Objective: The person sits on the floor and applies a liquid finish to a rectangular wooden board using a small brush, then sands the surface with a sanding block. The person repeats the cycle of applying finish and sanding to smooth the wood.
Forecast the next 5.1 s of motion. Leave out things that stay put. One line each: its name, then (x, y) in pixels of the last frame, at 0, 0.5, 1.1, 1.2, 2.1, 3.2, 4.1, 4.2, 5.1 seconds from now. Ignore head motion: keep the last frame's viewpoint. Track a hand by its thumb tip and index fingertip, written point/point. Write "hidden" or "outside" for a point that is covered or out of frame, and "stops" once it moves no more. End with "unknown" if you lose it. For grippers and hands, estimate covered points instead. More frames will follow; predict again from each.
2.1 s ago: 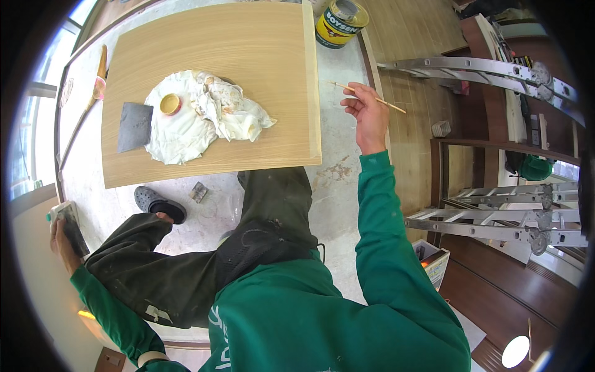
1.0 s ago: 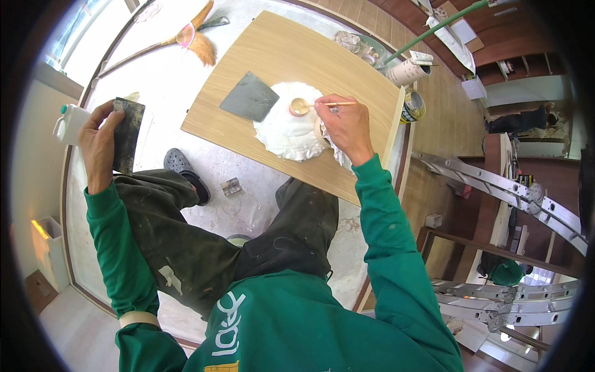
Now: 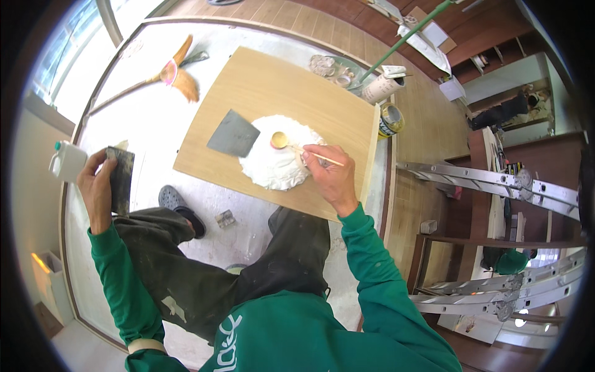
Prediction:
small thin paintbrush: (316, 155) (348, 162) (393, 160) (393, 157) (396, 142) (395, 129) (393, 141) (391, 148) (393, 171)
dark sanding block: (121, 181) (107, 184) (95, 189) (96, 188) (99, 186) (100, 187) (103, 186) (104, 187) (112, 189)
left hand: (110, 160)/(111, 151) (98, 162)/(99, 155) (89, 166)/(91, 162) (91, 164)/(92, 160) (95, 164)/(96, 158) (97, 164)/(98, 158) (98, 163)/(98, 158) stops
right hand: (307, 155)/(308, 148) (355, 161)/(343, 155) (397, 159)/(389, 154) (396, 157)/(390, 151) (396, 138)/(389, 134) (394, 124)/(390, 121) (393, 137)/(389, 133) (391, 145)/(387, 140) (394, 168)/(389, 165)

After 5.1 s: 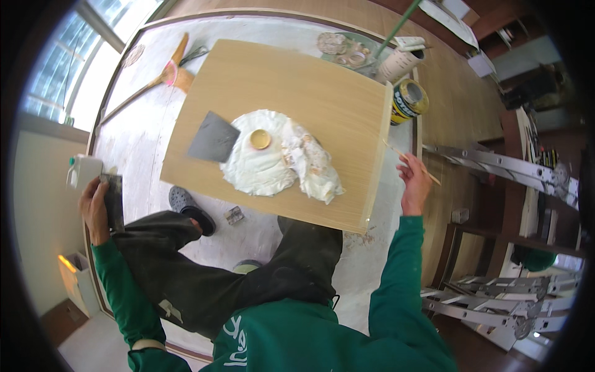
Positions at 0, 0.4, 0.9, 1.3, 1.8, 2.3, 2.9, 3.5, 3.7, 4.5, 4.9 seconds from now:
small thin paintbrush: (412, 162) (404, 229) (254, 224) (190, 203) (240, 221) (188, 171) (188, 140) (196, 117) (209, 98) (230, 162) (341, 147)
dark sanding block: (113, 202) (103, 173) (101, 177) (98, 175) (106, 166) (111, 150) (108, 132) (107, 132) (112, 129) (110, 140) (113, 143)
left hand: (101, 181)/(101, 174) (87, 153)/(89, 143) (80, 162)/(84, 153) (76, 161)/(83, 154) (82, 150)/(91, 148) (86, 139)/(94, 129) (87, 120)/(96, 113) (86, 122)/(96, 114) (91, 117)/(99, 110) (89, 126)/(97, 119) (94, 127)/(100, 121)
right hand: (413, 159)/(407, 155) (405, 223)/(395, 210) (247, 228)/(264, 189) (192, 208)/(189, 167) (234, 227)/(240, 187) (188, 184)/(191, 154) (195, 148)/(191, 124) (207, 125)/(203, 111) (213, 107)/(210, 94) (220, 153)/(215, 153) (343, 123)/(325, 131)

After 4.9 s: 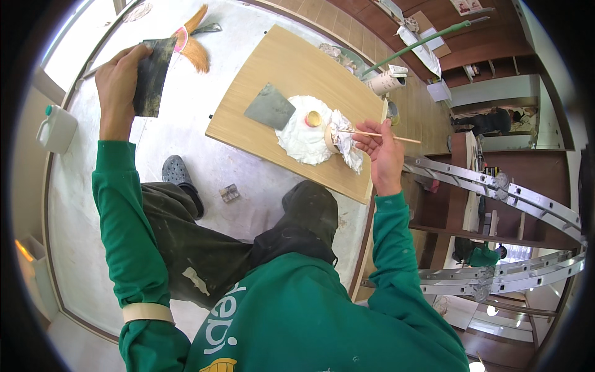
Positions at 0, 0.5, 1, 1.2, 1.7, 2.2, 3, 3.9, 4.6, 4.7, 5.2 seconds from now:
small thin paintbrush: (379, 135) (379, 142) (374, 148) (370, 147) (363, 154) (354, 147) (352, 140) hidden hidden hidden hidden
dark sanding block: (153, 77) (153, 82) (149, 83) (150, 83) (156, 86) (152, 89) (147, 91) (130, 98) (98, 134) (100, 134) (124, 116)
crumpled stained rag with tape roll: (344, 141) (344, 141) (344, 141) (344, 141) (344, 141) (344, 141) (345, 137) (402, 179) (338, 207) (335, 206) hidden
left hand: (144, 48)/(143, 47) (145, 53)/(145, 51) (144, 53)/(144, 52) (146, 53)/(145, 51) (150, 57)/(150, 56) (148, 59)/(148, 57) (144, 61)/(146, 59) (130, 67)/(130, 64) (102, 106)/(103, 110) (103, 107)/(104, 111) (123, 91)/(123, 94)
right hand: (387, 121)/(366, 123) (382, 137)/(373, 131) (377, 150)/(376, 145) (373, 151)/(374, 148) (364, 156)/(365, 151) (359, 161)/(361, 157) (341, 149)/(361, 135) (379, 187)/(410, 177) (322, 208)/(346, 210) (318, 207)/(342, 208) (361, 216)/(377, 216)

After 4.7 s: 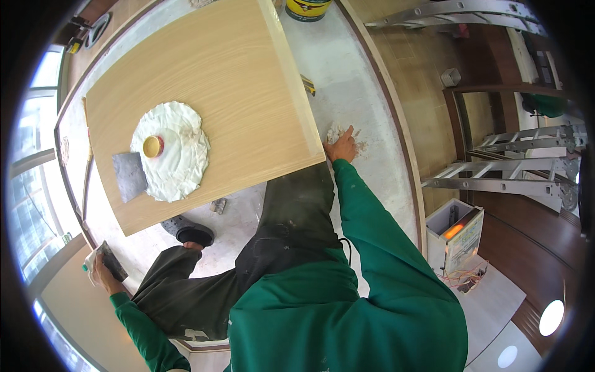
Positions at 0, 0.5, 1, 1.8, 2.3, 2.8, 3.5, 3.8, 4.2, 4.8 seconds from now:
dark sanding block: (111, 263) (105, 250) (100, 254) (104, 250) (102, 251) (114, 242) (152, 217) (159, 213) (155, 218) (143, 218)
left hand: (97, 253)/(100, 251) (90, 246)/(93, 241) (83, 254)/(83, 244) (86, 251)/(87, 240) (85, 252)/(86, 240) (98, 243)/(100, 234) (74, 254)/(78, 250) stops
right hand: (323, 144)/(353, 127) (372, 133)/(395, 122) (260, 206)/(268, 157) (170, 235)/(136, 215) (172, 237)/(138, 217) (115, 240)/(121, 228) (139, 221)/(143, 203) (147, 217)/(147, 198) (141, 220)/(143, 204) (134, 221)/(134, 206)

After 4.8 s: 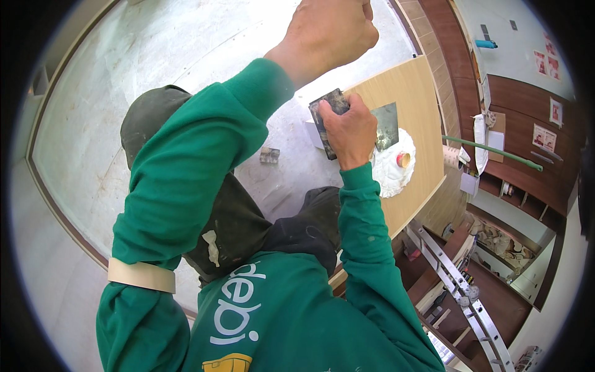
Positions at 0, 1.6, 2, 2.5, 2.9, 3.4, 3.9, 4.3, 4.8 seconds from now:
dark sanding block: (330, 121) (334, 159) (302, 169) (334, 219) (343, 217) (343, 181) (351, 179) (339, 118) (333, 48)
small pale scrap of tape: hidden (353, 38) (346, 37) (338, 36) (296, 121) hidden hidden hidden hidden
left hand: (356, 11)/(357, 17) (341, 14)/(348, 19) (345, 20)/(348, 15) (335, 23)/(339, 20) (297, 107)/(302, 109) (279, 142)/(278, 135) (302, 138)/(304, 131) (352, 121)/(346, 115) (349, 62)/(331, 56)
right hand: (326, 106)/(342, 108) (330, 126)/(344, 135) (296, 169)/(344, 144) (333, 213)/(361, 199) (358, 204)/(353, 198) (360, 176)/(353, 172) (365, 177)/(360, 169) (343, 155)/(350, 135) (351, 129)/(370, 118)

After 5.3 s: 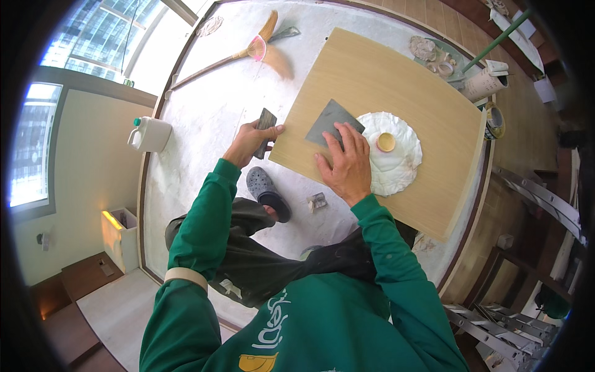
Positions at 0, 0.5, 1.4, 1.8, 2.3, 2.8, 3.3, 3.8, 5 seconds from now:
dark sanding block: (265, 130) (244, 145) (283, 129) (310, 76) (311, 78) (236, 197) (283, 150) (322, 49) (328, 45)
left hand: (282, 127)/(276, 130) (258, 152)/(252, 142) (292, 135)/(283, 114) (317, 87)/(306, 69) (317, 89)/(306, 71) (252, 199)/(243, 179) (285, 157)/(278, 135) (327, 57)/(323, 48) (330, 50)/(325, 43)

